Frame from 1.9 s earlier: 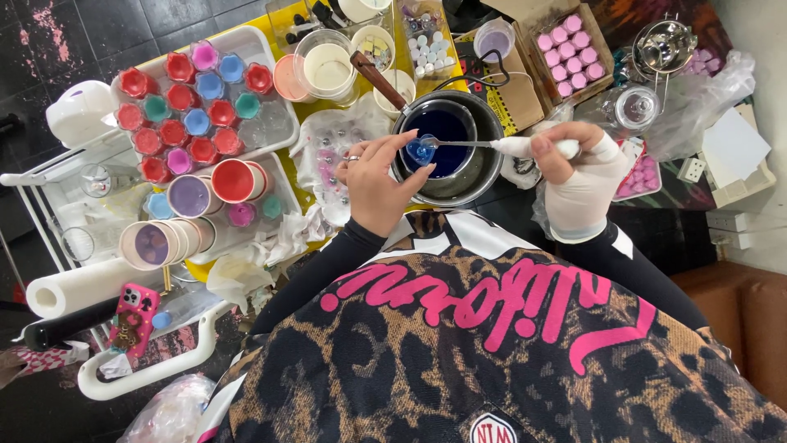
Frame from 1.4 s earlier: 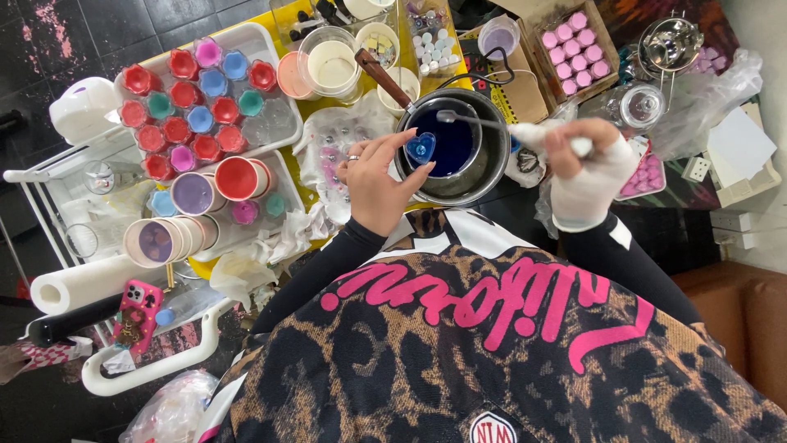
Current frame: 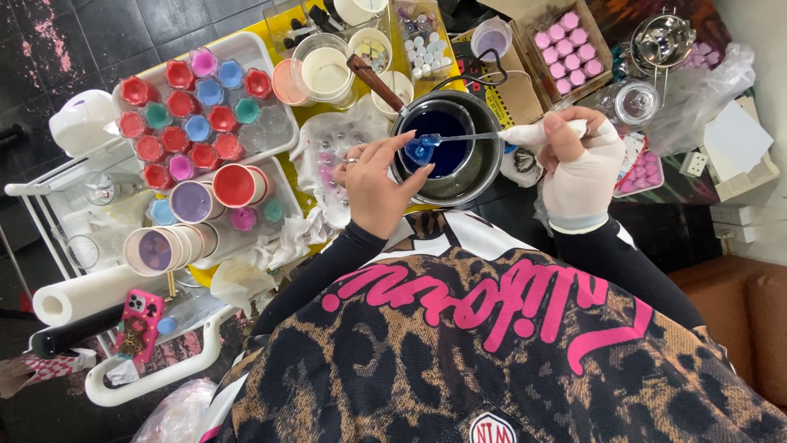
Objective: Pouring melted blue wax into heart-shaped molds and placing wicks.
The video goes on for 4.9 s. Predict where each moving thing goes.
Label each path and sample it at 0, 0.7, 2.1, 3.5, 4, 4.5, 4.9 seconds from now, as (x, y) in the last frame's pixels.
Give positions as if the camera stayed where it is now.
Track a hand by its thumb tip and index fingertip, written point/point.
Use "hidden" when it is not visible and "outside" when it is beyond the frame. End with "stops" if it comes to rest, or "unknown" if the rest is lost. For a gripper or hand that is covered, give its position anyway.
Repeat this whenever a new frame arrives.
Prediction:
metal spoon with white wrapped handle: (502, 135) (493, 157) (504, 126) (488, 131) (482, 131) (500, 132) (494, 148)
right hand: (555, 119)/(560, 121) (525, 164)/(541, 164) (558, 108)/(563, 110) (514, 127)/(518, 126) (526, 115)/(530, 118) (551, 118)/(557, 120) (537, 142)/(543, 139)

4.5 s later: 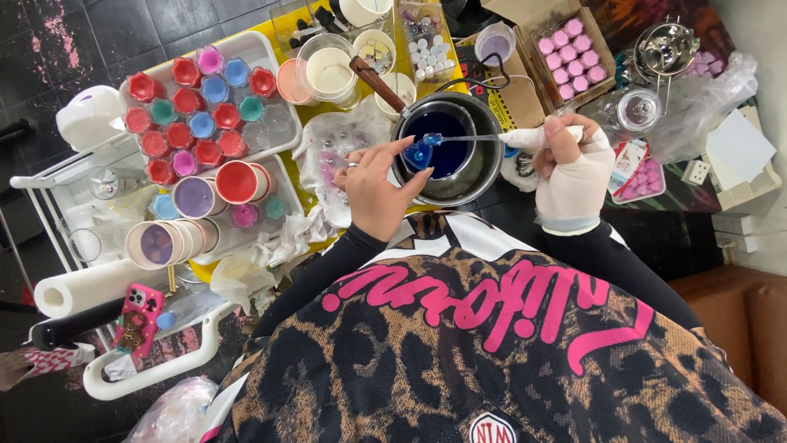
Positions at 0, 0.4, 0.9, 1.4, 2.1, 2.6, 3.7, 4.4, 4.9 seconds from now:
metal spoon with white wrapped handle: (503, 137) (497, 152) (495, 153) (491, 132) (490, 129) (497, 146) (506, 149) (503, 151) (496, 150)
right hand: (554, 124)/(560, 126) (540, 147)/(546, 144) (537, 154)/(545, 154) (521, 130)/(525, 127) (538, 113)/(540, 118) (548, 133)/(549, 135) (556, 138)/(562, 139) (554, 137)/(558, 139) (543, 139)/(545, 140)

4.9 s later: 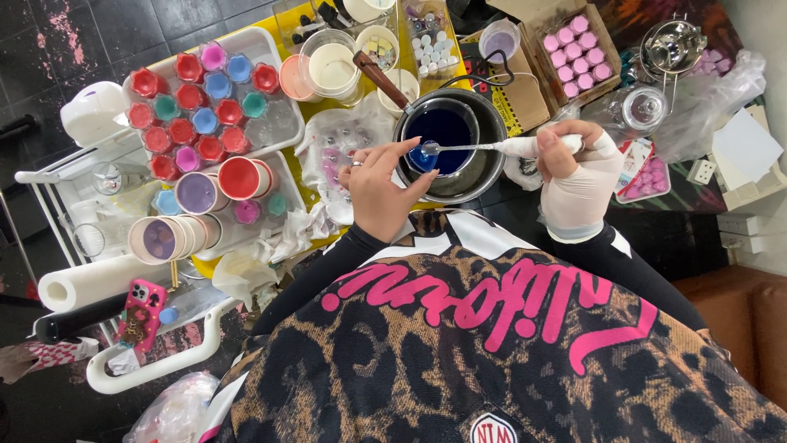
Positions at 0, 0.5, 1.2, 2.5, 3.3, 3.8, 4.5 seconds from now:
small heart-shaped mold: (424, 156) (426, 160) (425, 160) (414, 161) (388, 148) (371, 142) (365, 143)
metal spoon with white wrapped handle: (500, 146) (512, 127) (491, 130) (497, 155) (469, 124) (468, 120) (434, 157)
left hand: (431, 176)/(416, 143) (433, 180)/(420, 146) (431, 183)/(416, 148) (424, 179)/(406, 147) (397, 167)/(381, 138) (377, 164)/(364, 131) (371, 166)/(360, 128)
right hand: (548, 135)/(551, 136) (553, 120)/(559, 118) (534, 114)/(538, 117) (537, 155)/(547, 163) (507, 111)/(513, 114) (518, 112)/(523, 116) (467, 165)/(474, 172)

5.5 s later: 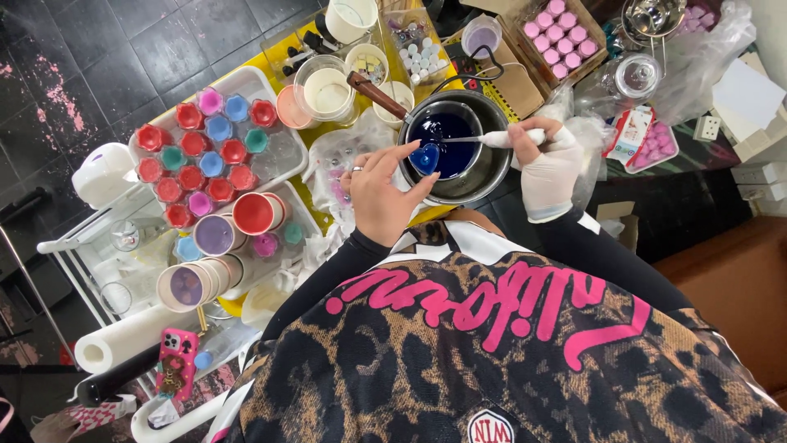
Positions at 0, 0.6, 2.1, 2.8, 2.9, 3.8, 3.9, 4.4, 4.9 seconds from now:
metal spoon with white wrapped handle: (489, 139) (512, 127) (500, 137) (510, 123) (516, 121) (506, 158) (503, 163) (514, 154) (515, 155)
right hand: (515, 130)/(520, 130) (562, 110)/(568, 112) (527, 131)/(531, 127) (559, 102)/(562, 105) (569, 100)/(572, 103) (541, 159)/(553, 159) (533, 165)/(549, 165) (553, 155)/(567, 161) (560, 141)/(567, 143)

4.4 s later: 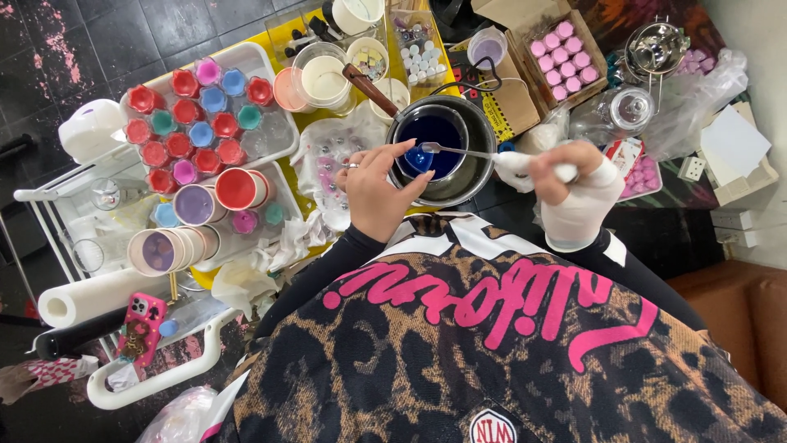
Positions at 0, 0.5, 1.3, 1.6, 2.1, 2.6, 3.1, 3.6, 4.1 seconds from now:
metal spoon with white wrapped handle: (498, 158) (499, 158) (499, 153) (511, 141) (477, 143) (487, 128) (496, 142) (490, 155) (504, 134)
right hand: (535, 163)/(547, 169) (543, 149)/(549, 152) (541, 146)/(546, 146) (559, 136)/(565, 137) (502, 136)/(505, 133) (533, 111)/(535, 116) (546, 127)/(551, 129) (527, 157)/(536, 162) (538, 137)/(545, 137)

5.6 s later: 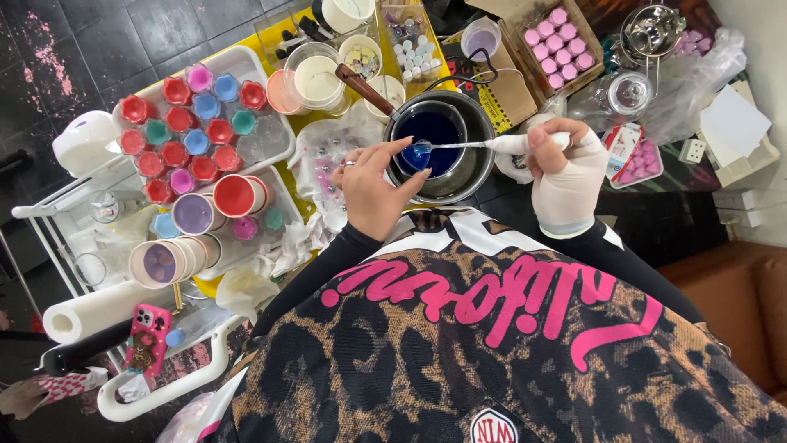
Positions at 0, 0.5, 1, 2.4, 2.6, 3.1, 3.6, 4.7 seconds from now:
metal spoon with white wrapped handle: (491, 144) (483, 159) (480, 126) (483, 150) (481, 154) (479, 161) (473, 125) (490, 131)
right hand: (540, 133)/(542, 134) (512, 166)/(530, 167) (506, 123)/(509, 120) (529, 139)/(533, 137) (525, 151)/(531, 148) (512, 167)/(527, 168) (500, 121)/(502, 115) (539, 113)/(544, 116)

